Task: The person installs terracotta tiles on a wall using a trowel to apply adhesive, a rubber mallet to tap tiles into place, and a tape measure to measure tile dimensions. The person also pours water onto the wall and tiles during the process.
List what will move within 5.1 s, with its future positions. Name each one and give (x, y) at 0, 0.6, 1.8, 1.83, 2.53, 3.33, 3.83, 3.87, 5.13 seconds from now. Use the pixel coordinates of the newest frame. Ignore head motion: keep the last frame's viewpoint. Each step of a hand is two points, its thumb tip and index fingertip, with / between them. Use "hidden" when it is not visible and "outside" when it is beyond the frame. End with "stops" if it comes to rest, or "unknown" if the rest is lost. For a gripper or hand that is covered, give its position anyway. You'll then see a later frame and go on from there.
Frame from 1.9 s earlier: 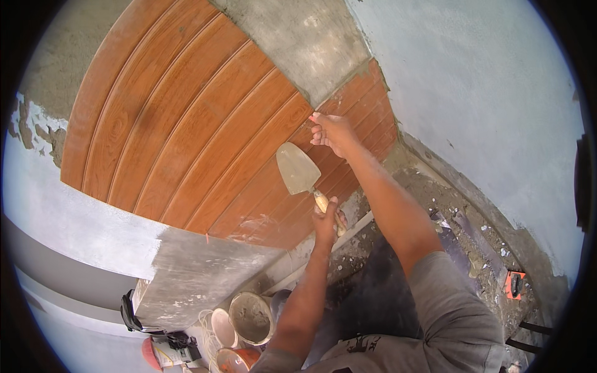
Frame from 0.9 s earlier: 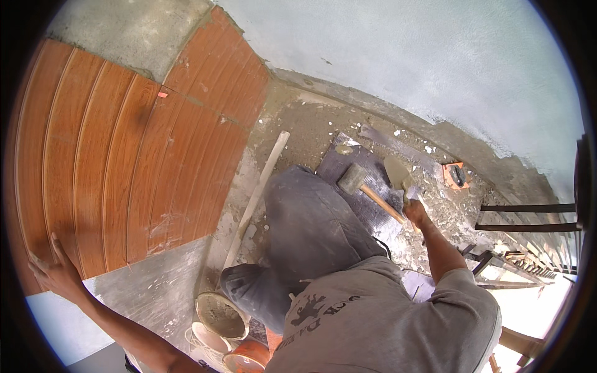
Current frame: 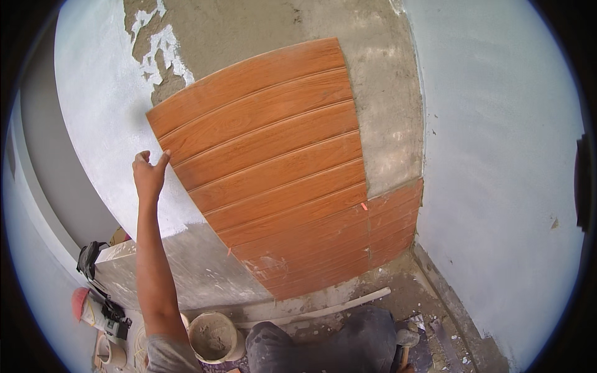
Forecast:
rubber mallet with wooden handle: (406, 347) (404, 218) (359, 148) (360, 150) (369, 175) (367, 156) (384, 176) (387, 175) (369, 148)
left hand: (167, 151)/(145, 153) (224, 222)/(223, 235) (222, 226)/(226, 236) (224, 225)/(226, 236) (213, 222)/(224, 230) (218, 222)/(227, 234) (227, 229)/(227, 236) (226, 229)/(226, 236) (199, 163)/(176, 166)
right hand: (395, 365)/(408, 355) (402, 252)/(398, 253) (360, 166)/(352, 182) (360, 168)/(351, 184) (358, 189)/(352, 199) (362, 175)/(360, 193) (373, 198)/(372, 204) (373, 195)/(371, 203) (378, 158)/(363, 174)

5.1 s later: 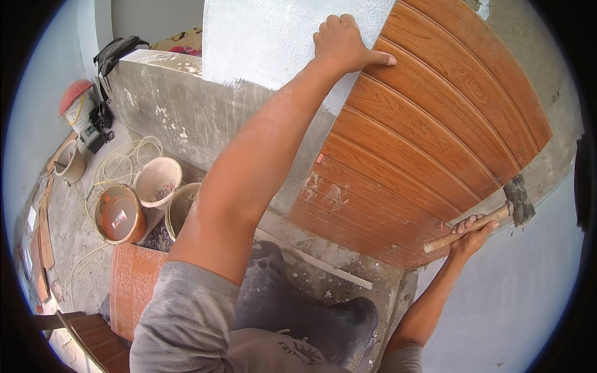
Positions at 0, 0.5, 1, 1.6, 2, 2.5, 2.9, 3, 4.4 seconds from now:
rubber mallet with wooden handle: (502, 213) (505, 213) (507, 197) (505, 191) (508, 189) (516, 209) (522, 218) (524, 220) (513, 187)
left hand: (391, 62)/(349, 34) (388, 58)/(350, 25) stops
right hand: (498, 224)/(478, 219) (508, 218)/(489, 210) (510, 207)/(490, 202) (516, 208)/(495, 198) (511, 200)/(493, 197) (520, 221)/(509, 215) (522, 223)/(511, 217) (524, 225)/(512, 217) (503, 205)/(489, 200)

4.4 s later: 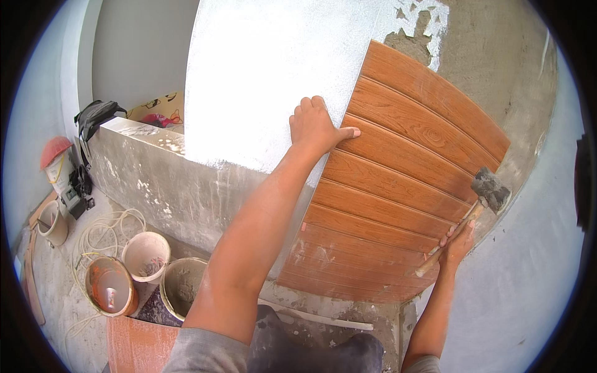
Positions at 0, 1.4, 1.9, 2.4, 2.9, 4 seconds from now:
rubber mallet with wooden handle: (480, 203) (349, 358) outside (438, 317) (431, 295) (428, 311)
left hand: (359, 134)/(322, 116) (449, 132)/(455, 93) (454, 126)/(452, 104) (465, 120)/(461, 107) (460, 120)/(455, 107) (455, 121)/(450, 105)
right hand: (474, 222)/(461, 222) (348, 364)/(336, 367) outside (459, 330)/(461, 322) (450, 307)/(447, 307) (422, 312)/(414, 313)

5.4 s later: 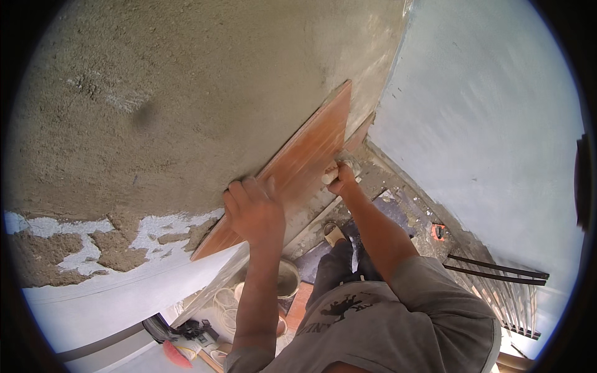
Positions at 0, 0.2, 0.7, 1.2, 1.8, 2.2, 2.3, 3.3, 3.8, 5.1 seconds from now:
rubber mallet with wooden handle: (343, 167) (350, 176) (345, 240) (359, 228) (341, 168) (349, 167) (358, 171) (394, 185) (319, 195) (323, 196)
left hand: (269, 185)/(249, 185) (265, 189)/(241, 186) (309, 200)/(315, 184) (313, 178)/(317, 167) (320, 159)/(326, 138) (324, 161)/(329, 138) (327, 163)/(329, 142) (342, 310)/(342, 308) (337, 333)/(338, 335) (312, 329)/(316, 330)
right hand: (339, 163)/(334, 166) (346, 175)/(342, 178) (340, 241)/(336, 246) (355, 233)/(347, 239) (330, 176)/(321, 181) (337, 173)/(331, 180) (351, 191)/(350, 193) (407, 196)/(409, 194) (347, 198)/(347, 187) (350, 204)/(348, 197)

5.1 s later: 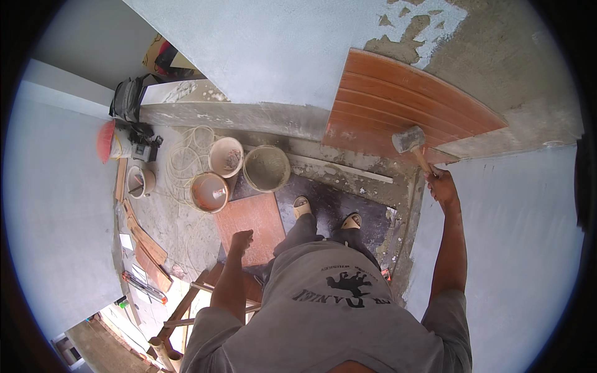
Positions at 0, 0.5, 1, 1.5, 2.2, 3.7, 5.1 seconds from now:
rubber mallet with wooden handle: (415, 151) (382, 241) (381, 268) (382, 248) (377, 273) (332, 163) (306, 127)
left hand: (251, 231)/(252, 236) (247, 223)/(247, 227) (258, 195)/(256, 192) (337, 80)/(333, 74) (344, 72)/(338, 71) (335, 71)/(329, 69) (331, 66)/(320, 64)
right hand: (425, 176)/(423, 172) (378, 248)/(378, 253) (373, 275)/(372, 278) (374, 263)/(374, 265) (366, 281)/(366, 284) (336, 198)/(342, 188) (299, 156)/(309, 145)

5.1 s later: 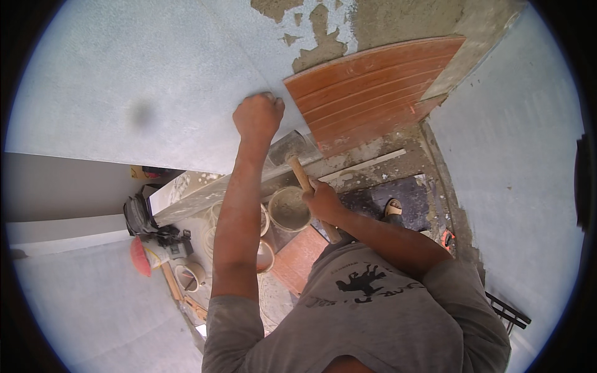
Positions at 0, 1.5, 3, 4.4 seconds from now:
rubber mallet with wooden handle: (296, 164) (271, 192) (428, 248) (419, 194)
left hand: (280, 102)/(270, 107) (277, 102)/(270, 107) (283, 102)/(262, 111) (396, 270)/(387, 282)
right hand: (305, 193)/(309, 177) (292, 215)/(293, 208) (425, 250)/(425, 251) (431, 200)/(435, 204)

